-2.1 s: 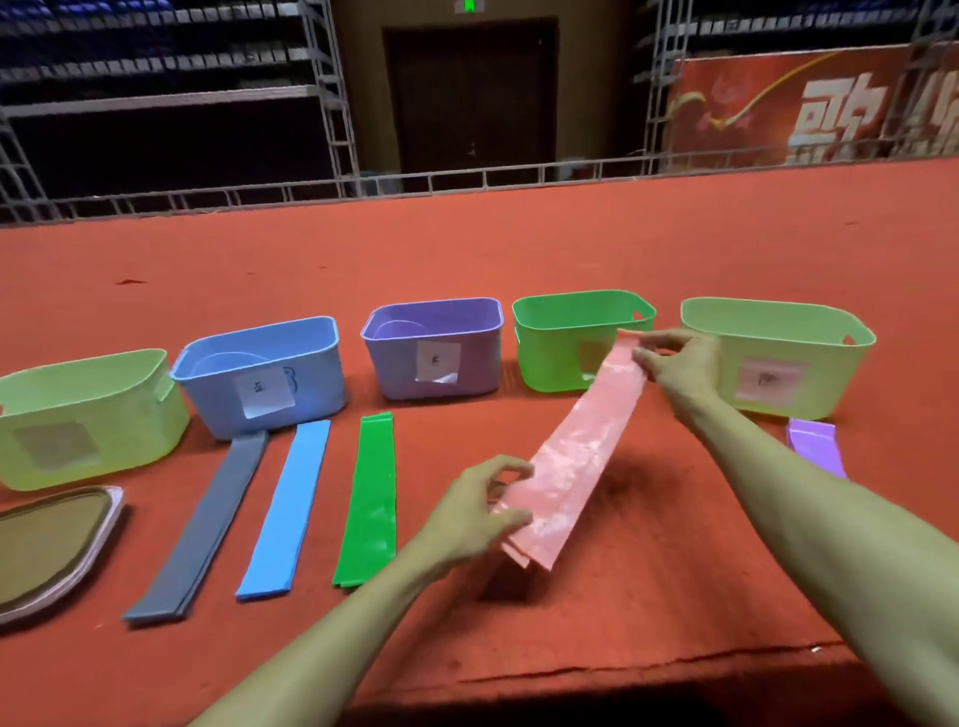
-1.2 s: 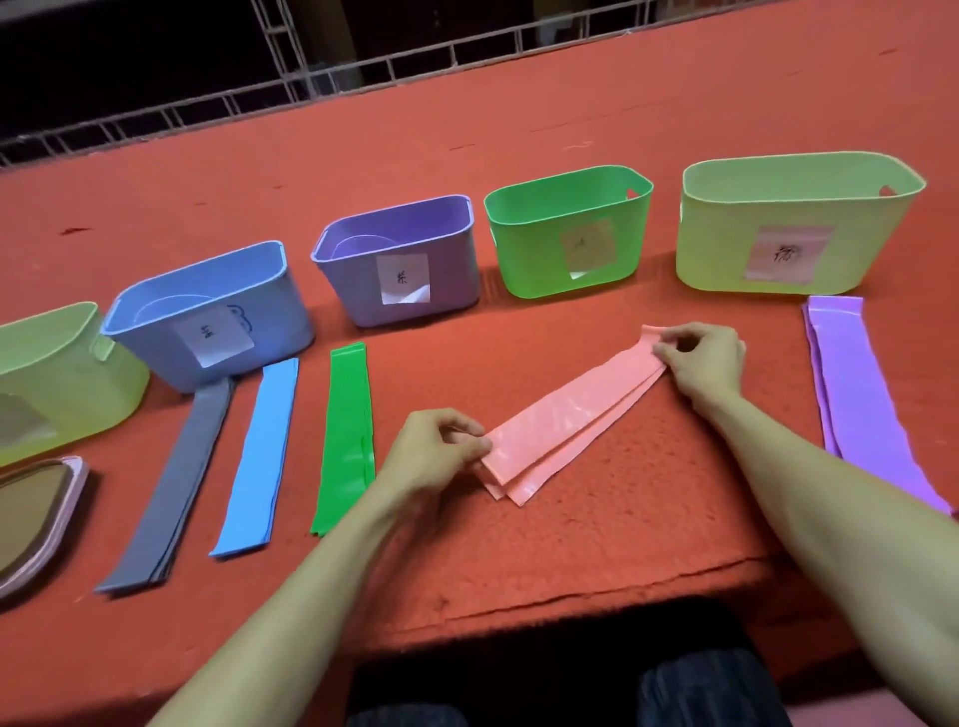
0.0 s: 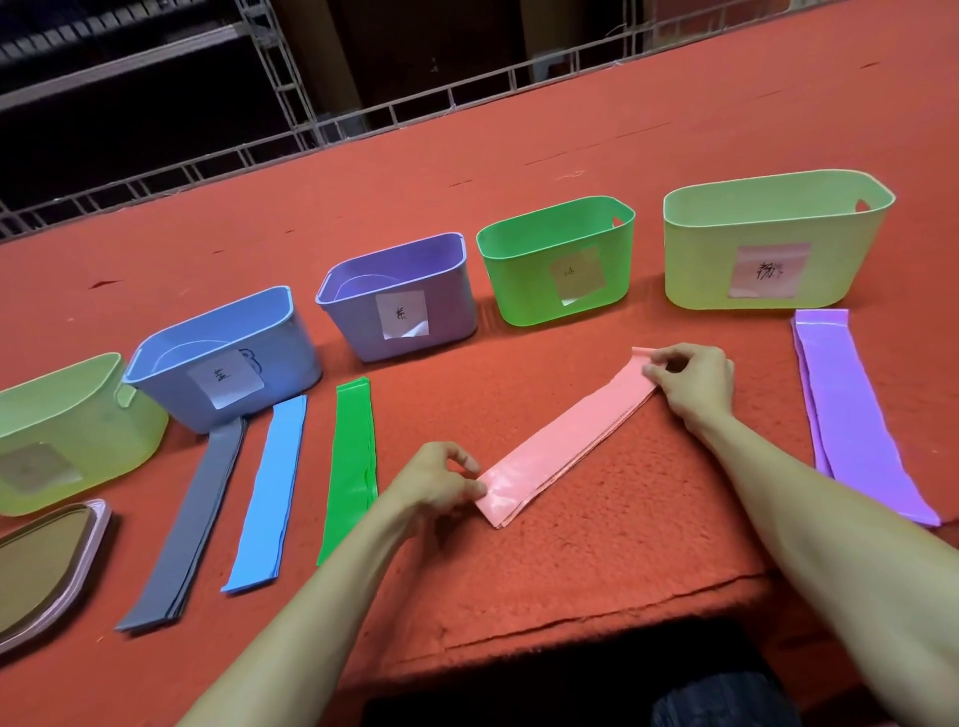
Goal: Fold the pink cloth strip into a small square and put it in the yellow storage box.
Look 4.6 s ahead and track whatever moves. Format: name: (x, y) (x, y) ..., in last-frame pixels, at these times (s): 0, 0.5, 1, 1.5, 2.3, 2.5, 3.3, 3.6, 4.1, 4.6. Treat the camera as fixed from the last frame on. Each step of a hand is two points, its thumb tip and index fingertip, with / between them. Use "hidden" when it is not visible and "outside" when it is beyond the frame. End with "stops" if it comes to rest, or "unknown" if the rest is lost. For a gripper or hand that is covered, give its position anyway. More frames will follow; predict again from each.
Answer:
pink cloth strip: (566, 439) (572, 439) (579, 430) (535, 445) (533, 483) (536, 469) (534, 435) (533, 425) (532, 424) (531, 415)
left hand: (479, 495)/(477, 476) (494, 497)/(484, 490) (491, 499)/(504, 464) (514, 543)/(515, 505) (509, 382)/(507, 371) (516, 367)/(515, 356) (521, 366)/(520, 363) (521, 366)/(519, 364) (523, 362)/(518, 366) (524, 367)/(526, 368)
right hand: (645, 364)/(649, 354) (642, 366)/(649, 354) (644, 350)/(652, 337) (541, 354)/(543, 340) (528, 380)/(530, 370) (528, 375)/(529, 366) (532, 360)/(527, 351) (530, 366)/(530, 364) stops

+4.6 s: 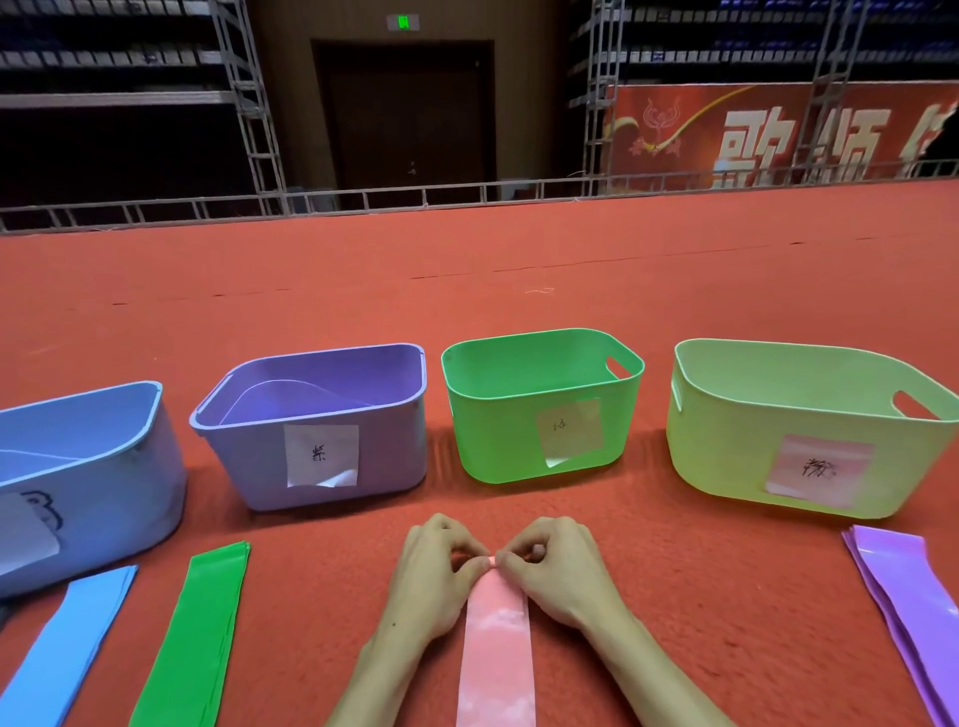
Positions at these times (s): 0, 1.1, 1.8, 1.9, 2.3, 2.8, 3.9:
pink cloth strip: (496, 649) (496, 660) (491, 723) outside outside (497, 716) (500, 711)
left hand: (491, 557)/(494, 562) (501, 569)/(503, 562) (493, 580)/(491, 579) (497, 579)/(495, 574) (496, 585)/(498, 584) (489, 572)/(489, 559) (484, 557)/(488, 542)
right hand: (500, 551)/(496, 559) (490, 566)/(496, 561) (491, 570)/(490, 567) (491, 571)/(492, 569) (484, 585)/(493, 576) (485, 576)/(490, 560) (499, 544)/(493, 525)

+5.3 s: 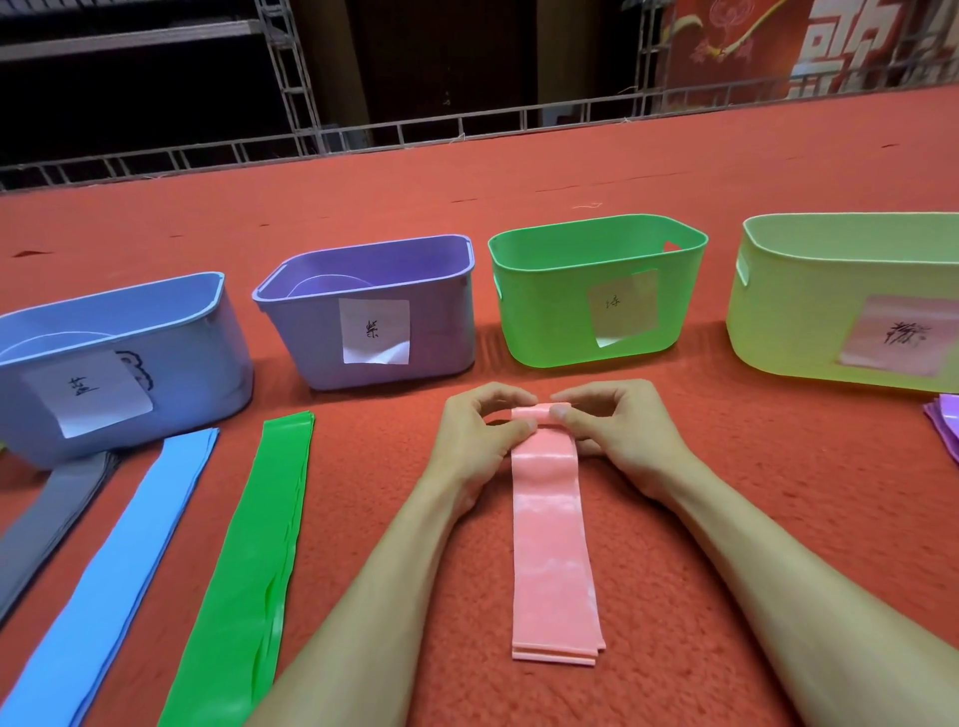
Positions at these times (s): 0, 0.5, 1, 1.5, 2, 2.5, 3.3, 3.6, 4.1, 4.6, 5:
pink cloth strip: (550, 528) (554, 514) (551, 499) (554, 486) (552, 480) (558, 468) (560, 461) (557, 458) (555, 451) (559, 442) (551, 428)

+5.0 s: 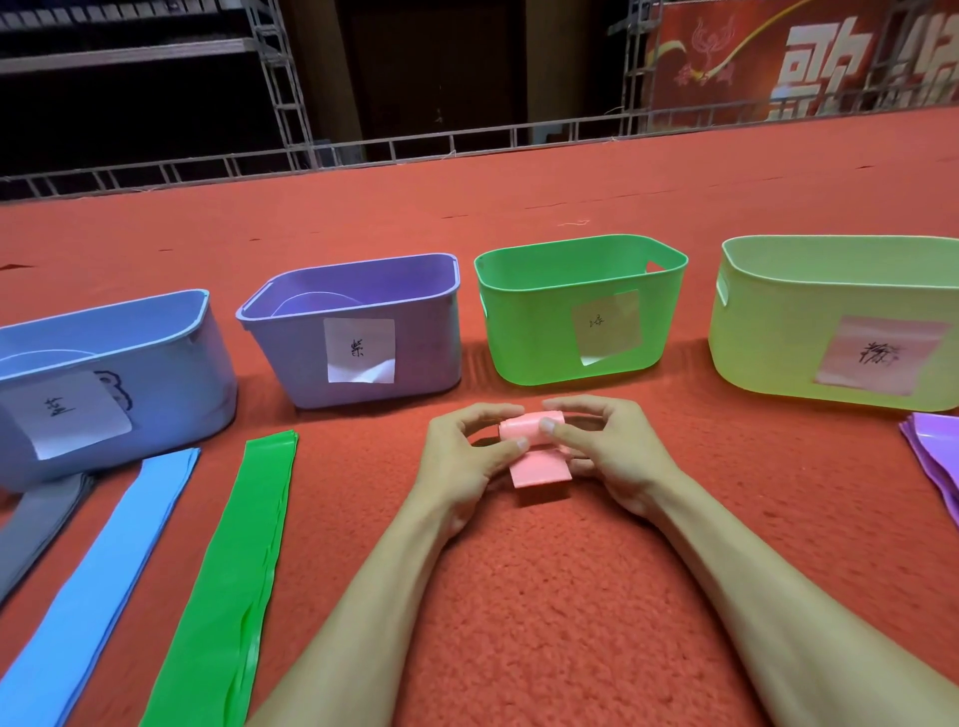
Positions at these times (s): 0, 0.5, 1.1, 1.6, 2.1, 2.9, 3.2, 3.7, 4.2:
pink cloth strip: (535, 448) (536, 441) (532, 430) (534, 431) (534, 436) (609, 404) (745, 343) (883, 221) (859, 270)
left hand: (530, 446)/(527, 414) (526, 427)/(528, 414) (530, 455)/(524, 415) (538, 446)/(530, 422) (536, 466)/(522, 423) (596, 434)/(598, 395) (728, 384)/(724, 332) (856, 255)/(857, 221) (859, 293)/(850, 269)
right hand: (539, 426)/(538, 408) (540, 446)/(543, 412) (538, 435)/(537, 416) (537, 461)/(541, 417) (538, 467)/(538, 422) (612, 430)/(615, 389) (766, 373)/(756, 329) (897, 243)/(893, 211) (863, 296)/(864, 274)

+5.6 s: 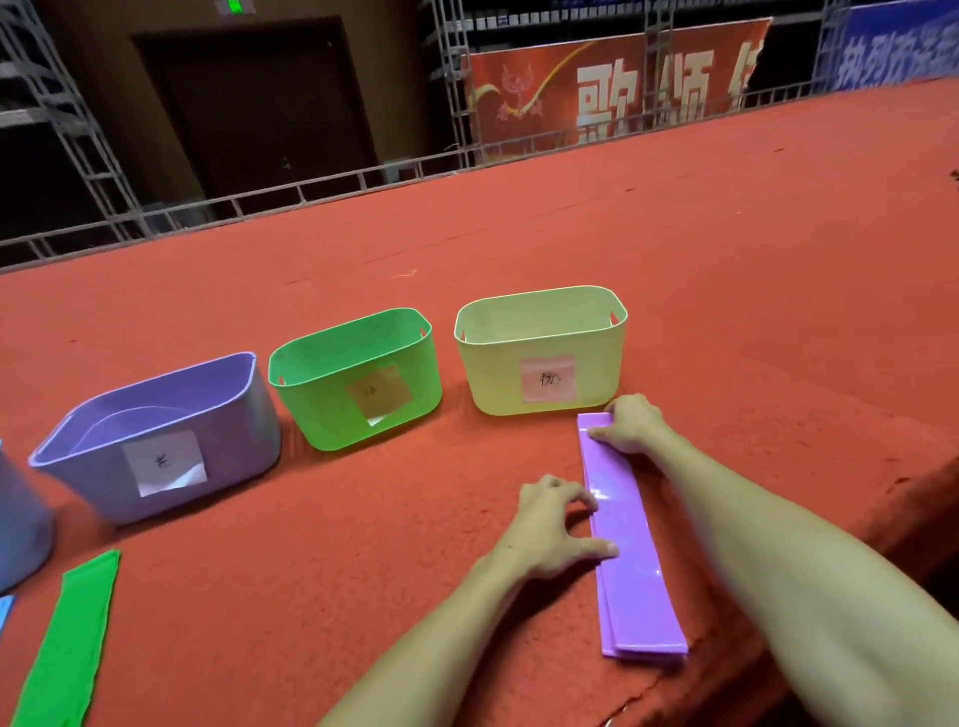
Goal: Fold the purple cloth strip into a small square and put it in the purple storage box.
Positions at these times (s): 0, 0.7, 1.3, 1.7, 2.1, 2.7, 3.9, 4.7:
purple cloth strip: (625, 532) (582, 462) (302, 615) (312, 636) (325, 658) (324, 641) (327, 644) (319, 636)
left hand: (614, 544)/(594, 503) (587, 594)/(575, 501) outside/(253, 688) outside/(258, 682) (241, 560)/(241, 542) (249, 531)/(250, 525) (262, 532)/(264, 531) (264, 540)/(255, 542)
right hand: (584, 426)/(606, 425) (552, 335)/(569, 314) (255, 501)/(260, 474) (257, 540)/(265, 514) (259, 540)/(270, 512) (260, 532)/(265, 518) (266, 534)/(269, 540) (256, 541)/(256, 538)

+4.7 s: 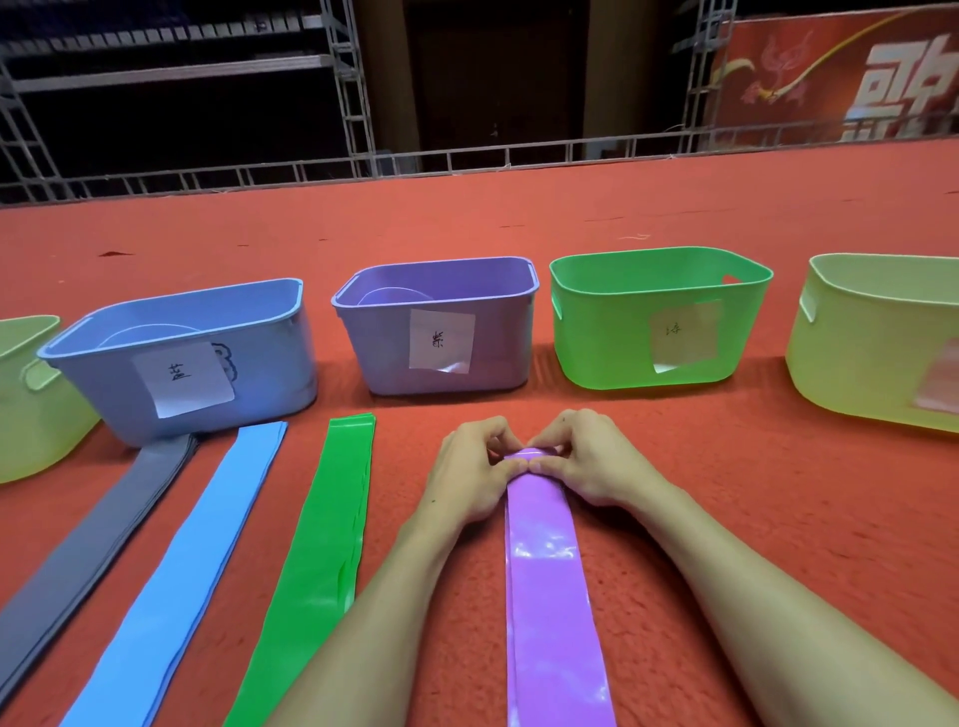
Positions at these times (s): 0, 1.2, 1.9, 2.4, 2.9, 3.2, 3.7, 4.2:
purple cloth strip: (550, 592) (554, 622) (555, 632) (555, 611) (553, 595) (553, 595) (550, 573) (555, 561)
left hand: (525, 460)/(520, 458) (521, 474)/(522, 466) (531, 482)/(527, 470) (527, 477)/(517, 458) (533, 457)/(531, 442) (532, 467)/(532, 454) (532, 470)/(534, 445) (536, 450)/(540, 431)
right hand: (522, 457)/(517, 453) (523, 468)/(522, 450) (531, 489)/(534, 478) (524, 467)/(517, 459) (533, 473)/(529, 442) (536, 479)/(533, 454) (531, 455)/(521, 449) (535, 460)/(538, 426)

